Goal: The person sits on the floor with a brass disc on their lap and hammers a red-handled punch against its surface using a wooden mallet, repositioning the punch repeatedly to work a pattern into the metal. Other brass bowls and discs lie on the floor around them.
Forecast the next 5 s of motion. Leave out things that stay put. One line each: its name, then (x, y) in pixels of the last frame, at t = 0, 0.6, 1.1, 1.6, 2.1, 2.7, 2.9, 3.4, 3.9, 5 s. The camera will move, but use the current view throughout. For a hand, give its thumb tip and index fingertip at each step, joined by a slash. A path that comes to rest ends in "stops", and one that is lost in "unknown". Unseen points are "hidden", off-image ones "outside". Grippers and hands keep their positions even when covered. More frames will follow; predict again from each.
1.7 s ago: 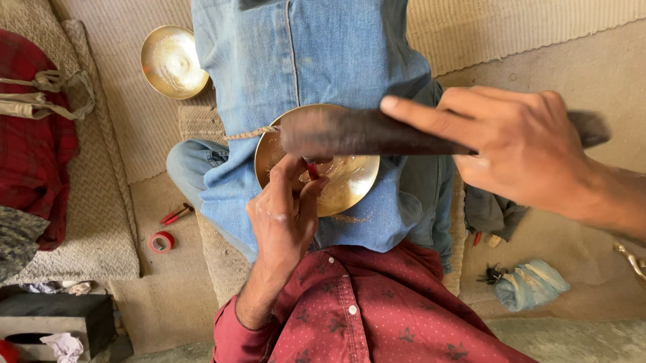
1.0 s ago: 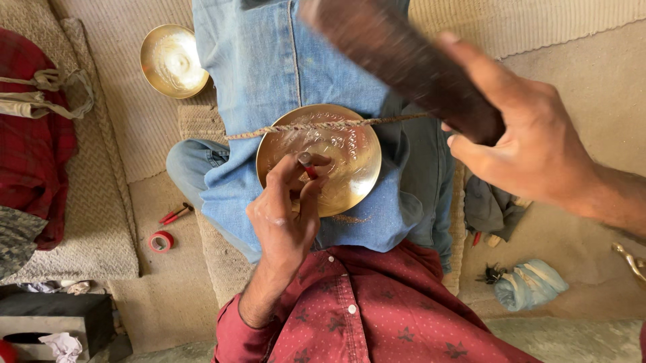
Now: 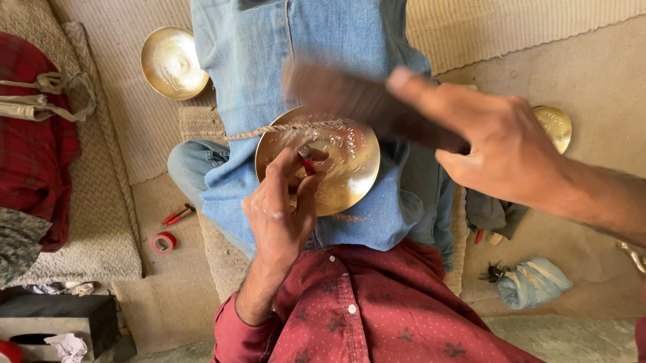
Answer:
dark wooden mallet: (409, 116) (408, 119) (410, 117) (419, 89) (463, 69) (407, 110) (407, 102) (431, 132) (412, 110) (494, 156)
left hand: (311, 176)/(295, 145) (312, 174)/(298, 146) (311, 174)/(297, 143) (311, 175)/(290, 151) (306, 174)/(289, 147) (308, 171)/(295, 144) (308, 170)/(296, 145) (309, 169)/(298, 144) (307, 174)/(299, 146) outside
right hand: (440, 140)/(401, 96) (440, 141)/(394, 86) (449, 139)/(391, 93) (448, 148)/(396, 87) (438, 132)/(435, 61) (458, 137)/(388, 109) (463, 137)/(389, 109) (456, 137)/(391, 101) (451, 143)/(398, 86) (431, 158)/(484, 132)

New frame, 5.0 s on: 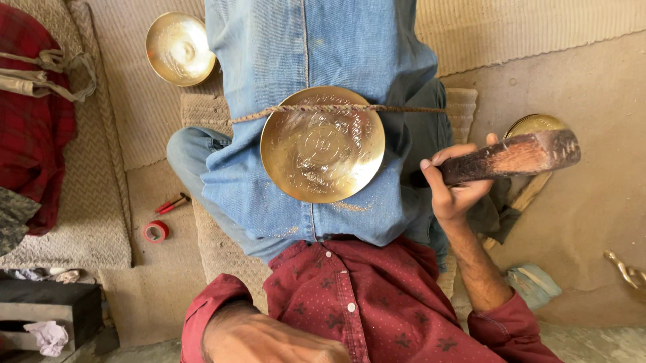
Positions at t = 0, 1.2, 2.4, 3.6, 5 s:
dark wooden mallet: (490, 161) (484, 106) (418, 111) (403, 117) (410, 112)
red-handled metal punch: hidden (302, 161) (304, 163) (306, 157) (319, 153)
left hand: outside (308, 164)/(283, 143) (308, 161)/(288, 145) (309, 163)/(293, 147) (323, 162)/(316, 134)
right hand: (428, 161)/(481, 138) (440, 156)/(472, 129) (425, 123)/(345, 78) (451, 131)/(366, 80) (439, 140)/(407, 80)

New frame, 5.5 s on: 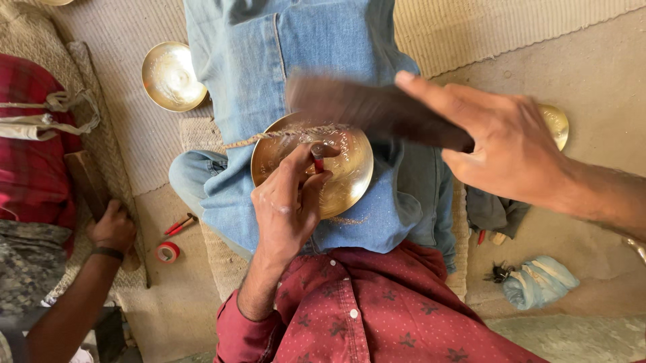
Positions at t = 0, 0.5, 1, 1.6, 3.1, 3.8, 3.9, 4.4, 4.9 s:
dark wooden mallet: (406, 116) (433, 135) (411, 105) (449, 122) (423, 99) (436, 120) (446, 73) (435, 130) (442, 88)
red-handled metal punch: (319, 163) (321, 167) (320, 163) (330, 152) (339, 151) stops
left hand: (321, 174)/(314, 149) (320, 174)/(316, 153) (324, 173)/(313, 156) (343, 167)/(323, 136) (346, 164)/(334, 135) (344, 163)/(334, 136) (345, 164)/(334, 137) (345, 166)/(336, 144) (346, 167)/(339, 139)
right hand: (449, 137)/(400, 90) (456, 134)/(398, 94) (456, 140)/(398, 91) (417, 164)/(441, 141) (465, 138)/(418, 75) (464, 137)/(423, 69) (462, 134)/(429, 65) (454, 141)/(438, 80) (457, 138)/(443, 75)

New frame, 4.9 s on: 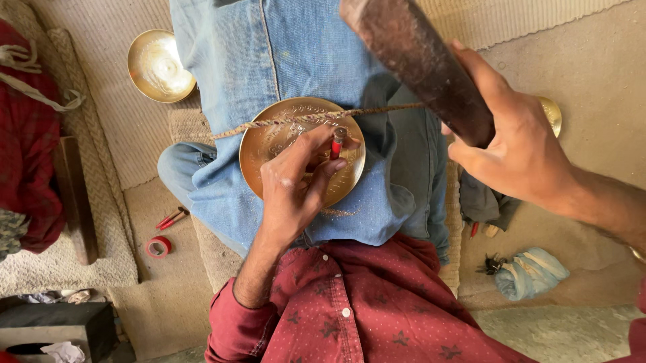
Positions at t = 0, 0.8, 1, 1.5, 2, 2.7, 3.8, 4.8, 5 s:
dark wooden mallet: (436, 79) (437, 125) (457, 64) (441, 75) (420, 109) (428, 126) (430, 105) (427, 127) (436, 133)
left hand: (339, 160)/(332, 131) (339, 160)/(332, 138) (336, 160)/(326, 131) (333, 165)/(324, 134) (336, 167)/(326, 134) (336, 166)/(325, 145) (335, 171)/(327, 138) (336, 170)/(331, 137) (338, 170)/(332, 139)
right hand: (451, 131)/(437, 65) (464, 132)/(419, 82) (454, 132)/(444, 56) (455, 131)/(452, 59) (452, 143)/(424, 78) (461, 137)/(416, 90) (447, 150)/(430, 94) (450, 146)/(436, 90) (453, 146)/(433, 93)

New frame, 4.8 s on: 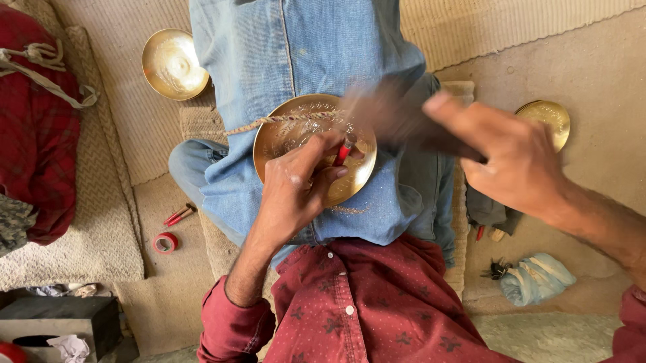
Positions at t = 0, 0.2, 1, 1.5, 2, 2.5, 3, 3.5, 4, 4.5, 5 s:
dark wooden mallet: (434, 129) (443, 135) (379, 117) (477, 132) (561, 151) (509, 155) (501, 145) (490, 145) (498, 157) (527, 140) (492, 157)
red-handled metal punch: (343, 152) (343, 155) (315, 136) (370, 147) (385, 160) (387, 158) (385, 158) (386, 148) (389, 161) stops
left hand: (343, 170)/(339, 137) (345, 170)/(340, 139) (325, 146)/(318, 128) (371, 169)/(369, 127) (377, 174)/(395, 144) (376, 171)/(399, 139) (375, 173)/(399, 140) (382, 170)/(398, 136) (381, 176)/(404, 147) stops
right hand: (457, 149)/(444, 92) (460, 149)/(442, 95) (375, 152)/(417, 78) (413, 151)/(438, 131) (492, 190)/(573, 159) (497, 187)/(516, 149) (503, 181)/(513, 136) (488, 178)/(517, 128) (516, 181)/(540, 164) (510, 177)/(532, 132) (511, 175)/(530, 129)

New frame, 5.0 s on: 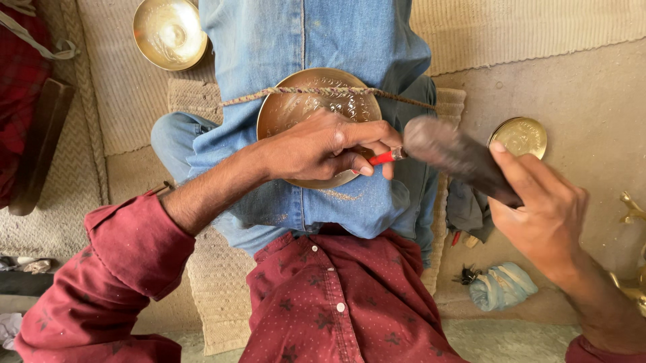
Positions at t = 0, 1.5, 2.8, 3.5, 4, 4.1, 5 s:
dark wooden mallet: (474, 166) (468, 157) (582, 172) (523, 143) (470, 166) (493, 152) (459, 154)
red-handled metal punch: (383, 158) (378, 156) (376, 159) (380, 156) (376, 158) (378, 157) (372, 139)
left hand: (372, 172)/(397, 148) (367, 167)/(396, 145) (367, 168)/(391, 150) (370, 167)/(394, 148) (367, 170)/(395, 148) (368, 168)/(394, 146) (366, 160)/(382, 132)
right hand: (489, 185)/(512, 142) (487, 180)/(516, 133) (510, 177)/(549, 159) (484, 182)/(499, 140) (491, 183)/(503, 135) (491, 184)/(493, 138) (453, 186)/(481, 141)

